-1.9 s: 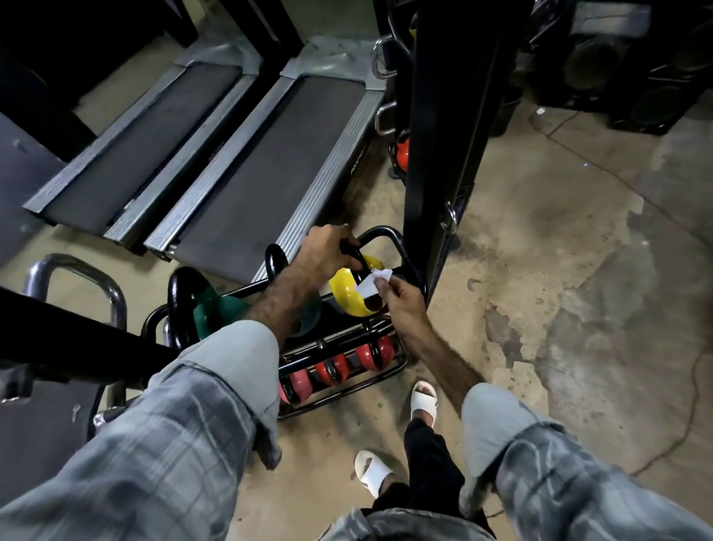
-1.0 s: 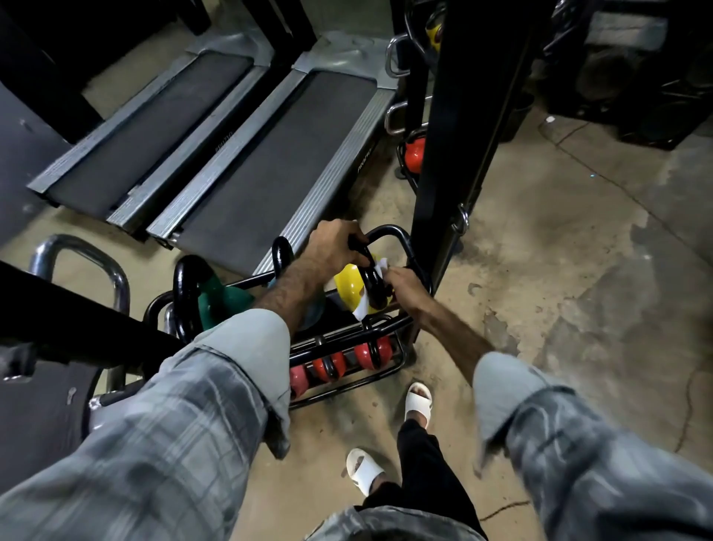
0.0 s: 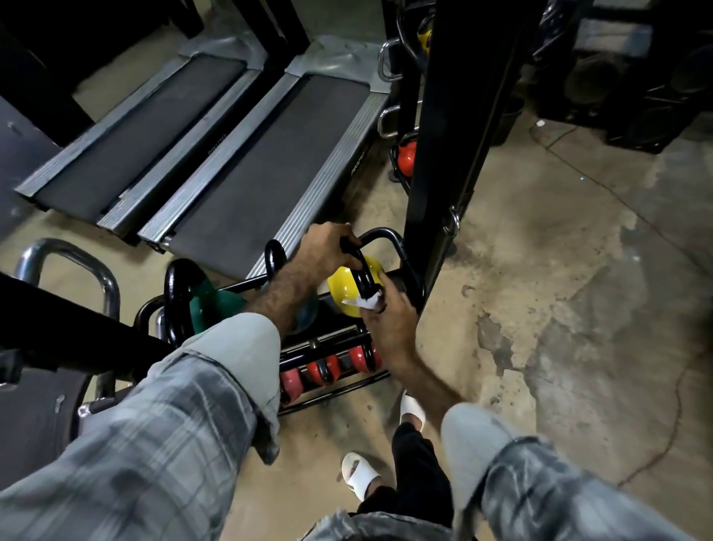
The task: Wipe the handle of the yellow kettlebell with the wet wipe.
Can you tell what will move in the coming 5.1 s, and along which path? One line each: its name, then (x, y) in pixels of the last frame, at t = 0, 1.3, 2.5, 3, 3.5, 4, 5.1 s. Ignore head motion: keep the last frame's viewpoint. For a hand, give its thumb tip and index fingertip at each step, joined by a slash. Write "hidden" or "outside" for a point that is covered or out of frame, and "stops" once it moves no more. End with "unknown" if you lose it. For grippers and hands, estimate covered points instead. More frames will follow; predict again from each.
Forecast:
white wet wipe: (368, 301) (378, 289) (348, 262) (347, 273) (337, 265) (335, 250) (370, 240)
left hand: (359, 268)/(358, 245) (359, 269)/(359, 245) (364, 298)/(364, 288) (375, 298)/(366, 294) (374, 298)/(369, 296) (371, 292)/(361, 290) (363, 275)/(348, 244)
right hand: (357, 306)/(374, 276) (374, 291)/(371, 279) (362, 270)/(354, 266) (342, 264)/(333, 263) (332, 257)/(335, 248) (357, 258)/(349, 254) (374, 239)/(368, 243)

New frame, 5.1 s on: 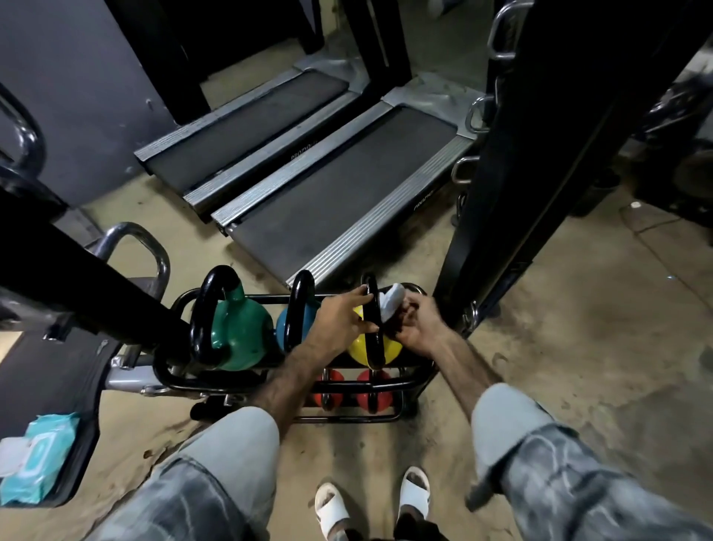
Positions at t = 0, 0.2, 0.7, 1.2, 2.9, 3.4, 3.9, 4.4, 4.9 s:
white wet wipe: (391, 300) (382, 287) (365, 283) (378, 278) (355, 284) (356, 284) (357, 284) (381, 291) (381, 289)
right hand: (396, 299)/(388, 303) (374, 296)/(367, 293) (376, 297)/(367, 294) (379, 281)/(371, 284) (357, 283)/(351, 288) unknown

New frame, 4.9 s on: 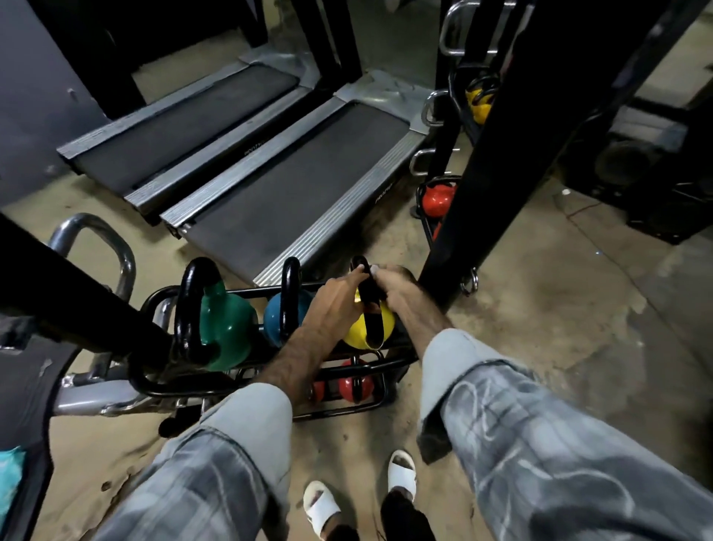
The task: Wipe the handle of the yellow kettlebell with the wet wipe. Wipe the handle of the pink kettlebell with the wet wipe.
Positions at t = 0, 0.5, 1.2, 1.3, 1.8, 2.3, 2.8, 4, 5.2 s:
white wet wipe: (374, 270) (367, 343) (258, 423) (262, 413) (261, 411) (262, 411) (269, 405) (265, 407) (256, 404)
left hand: (371, 306)/(368, 270) (312, 347)/(310, 329) (230, 430)/(241, 418) (245, 423)/(248, 407) (252, 393)/(258, 381) (257, 392)/(260, 382) (258, 392)/(259, 380) (256, 395)/(257, 383) (256, 388)/(257, 377)
right hand: (361, 273)/(363, 283) (379, 351)/(375, 333) (260, 419)/(263, 414) (264, 409)/(265, 405) (264, 413)/(267, 405) (258, 414)/(263, 408) (270, 407)/(271, 399) (268, 407)/(268, 399) (262, 413)/(251, 405)

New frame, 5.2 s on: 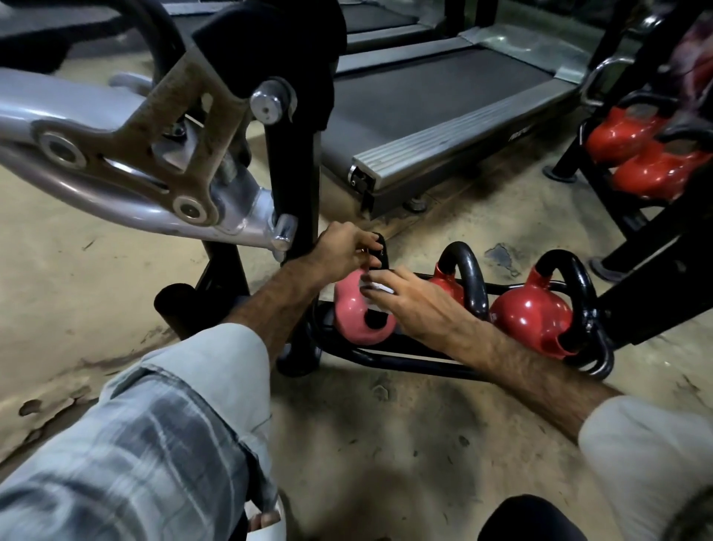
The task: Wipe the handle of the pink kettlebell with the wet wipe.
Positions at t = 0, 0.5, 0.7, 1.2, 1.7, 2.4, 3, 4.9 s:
white wet wipe: (377, 286) hidden hidden hidden hidden (390, 271) (393, 258) hidden
left hand: (373, 262)/(376, 244) (365, 253)/(375, 246) (359, 251)/(372, 246) (357, 249)/(374, 240) (358, 254)/(374, 243) (383, 281)/(377, 258) (383, 273)/(375, 257) (387, 268)/(373, 247)

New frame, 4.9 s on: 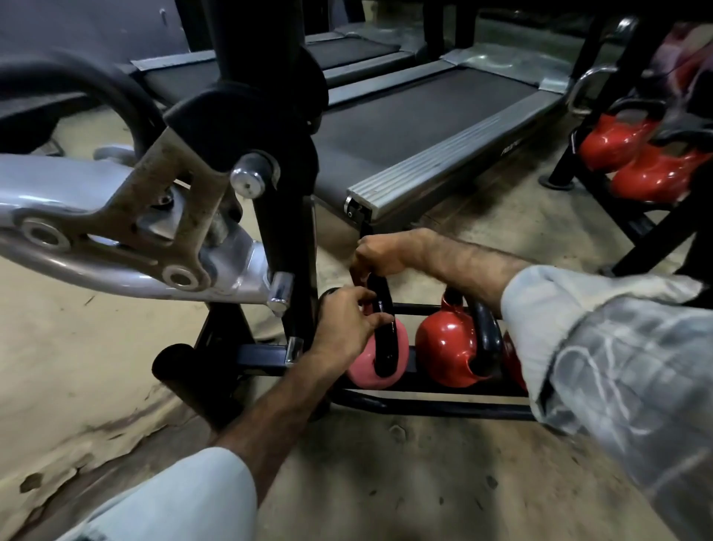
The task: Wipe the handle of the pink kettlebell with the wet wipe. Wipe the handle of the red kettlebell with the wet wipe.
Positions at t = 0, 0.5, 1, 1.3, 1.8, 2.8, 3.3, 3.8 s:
white wet wipe: hidden hidden (365, 303) (379, 268) (383, 270) (393, 273) (373, 279) (352, 286)
left hand: (392, 313)/(375, 291) (392, 316)/(373, 316) (390, 315)/(364, 320) (393, 320)/(389, 289) (391, 318)/(373, 288) (390, 319)/(374, 293) (390, 313)/(375, 323) (395, 311)/(372, 324)

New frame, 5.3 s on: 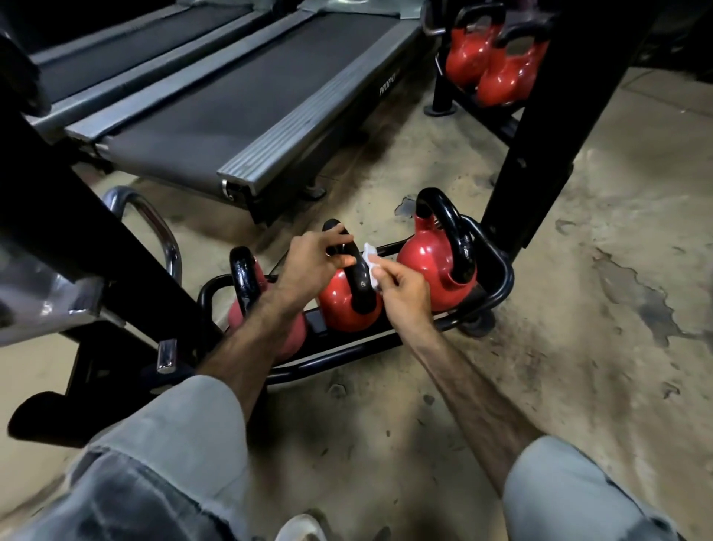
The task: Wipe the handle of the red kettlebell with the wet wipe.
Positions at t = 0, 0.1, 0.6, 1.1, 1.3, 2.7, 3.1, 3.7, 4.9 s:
white wet wipe: (371, 263) (370, 263) (343, 283) (339, 290) (377, 288) hidden (348, 283) (367, 258) (352, 239)
left hand: (352, 261)/(350, 233) (351, 262)/(348, 234) (350, 261)/(350, 234) (348, 259)/(348, 234) (348, 260)/(348, 234) (326, 244)/(344, 236) (331, 246)/(345, 235) (334, 255)/(340, 237) (342, 250)/(340, 234)
right hand: (375, 268)/(370, 254) (376, 275)/(370, 261) (376, 286)/(356, 278) (375, 283)/(368, 283) (378, 287)/(362, 277) unknown

